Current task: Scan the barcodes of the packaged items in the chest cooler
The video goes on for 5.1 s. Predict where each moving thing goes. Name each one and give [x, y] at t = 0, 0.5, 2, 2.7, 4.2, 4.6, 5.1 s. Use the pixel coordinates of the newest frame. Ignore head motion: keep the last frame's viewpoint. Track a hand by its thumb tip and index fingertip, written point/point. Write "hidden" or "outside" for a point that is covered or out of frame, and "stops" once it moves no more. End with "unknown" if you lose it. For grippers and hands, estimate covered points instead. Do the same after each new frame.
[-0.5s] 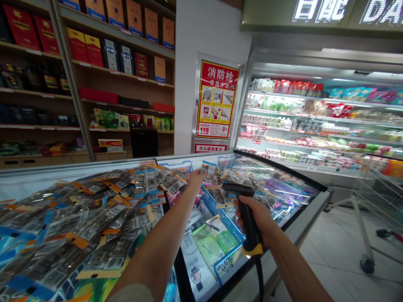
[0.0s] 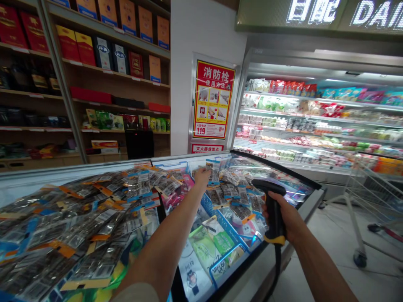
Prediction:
black and yellow barcode scanner: [273, 208] [305, 219] [243, 217] [270, 210] [249, 211] [246, 209] [246, 215]
clear snack packet with blue trim: [213, 172] [226, 176] hidden hidden hidden hidden hidden
clear packet of dark snacks: hidden hidden [198, 178] [211, 175] hidden hidden hidden
clear snack packet with orange trim: hidden hidden hidden hidden [174, 178] [177, 176] [199, 178]
left hand: [211, 170]/[211, 169] [236, 177]/[230, 173] [200, 173]/[197, 170] [211, 171]/[208, 167] [183, 183]/[183, 180] [185, 181]/[184, 181] [197, 177]/[196, 175]
right hand: [266, 193]/[265, 199] [298, 204]/[296, 208] [237, 199]/[234, 208] [262, 194]/[260, 201] [243, 194]/[241, 201] [241, 195]/[239, 202] [239, 197]/[237, 207]

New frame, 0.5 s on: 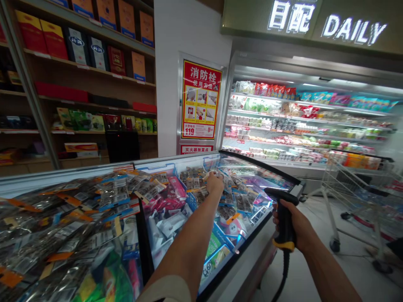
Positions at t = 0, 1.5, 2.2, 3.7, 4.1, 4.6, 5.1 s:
black and yellow barcode scanner: [284, 216] [225, 218] [250, 209] [231, 211] [228, 210] [227, 216] [228, 215]
clear packet of dark snacks: hidden [183, 180] [196, 177] hidden hidden hidden hidden
clear snack packet with orange trim: hidden hidden hidden [158, 181] [161, 179] [184, 180] [190, 176]
left hand: [221, 177]/[216, 174] [184, 175]/[182, 172] [196, 172]/[193, 168] [168, 187]/[168, 183] [169, 185]/[168, 185] [182, 180]/[181, 177] [186, 176]/[183, 174]
right hand: [278, 201]/[276, 205] [219, 201]/[216, 209] [244, 194]/[242, 201] [225, 195]/[224, 202] [223, 196]/[222, 203] [221, 199]/[219, 208] [223, 196]/[221, 205]

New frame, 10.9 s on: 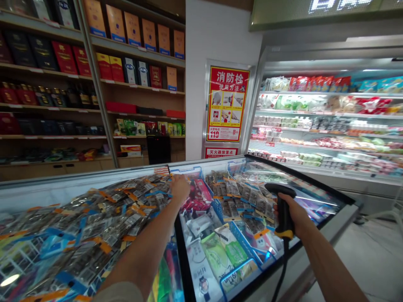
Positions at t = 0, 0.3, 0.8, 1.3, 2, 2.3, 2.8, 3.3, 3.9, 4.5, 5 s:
black and yellow barcode scanner: [283, 208] [272, 208] [262, 211] [259, 214] [251, 216] [244, 219] [247, 220] [297, 214] [288, 214] [269, 210] [263, 212]
clear packet of dark snacks: hidden [185, 187] [191, 189] [188, 188] [199, 185] [202, 180] [205, 180] hidden hidden hidden hidden
left hand: [188, 184]/[187, 178] [182, 188]/[180, 183] [192, 190]/[189, 184] [194, 192]/[191, 190] [199, 185]/[197, 181] [203, 179]/[200, 176] [205, 180]/[203, 175] unknown
right hand: [277, 195]/[277, 201] [265, 195]/[265, 202] [256, 195]/[255, 203] [253, 198]/[251, 206] [243, 200]/[241, 209] [236, 203]/[235, 211] [241, 201]/[239, 209] [290, 200]/[288, 206] [281, 200]/[279, 206] [262, 196]/[260, 201] [256, 197]/[256, 205]

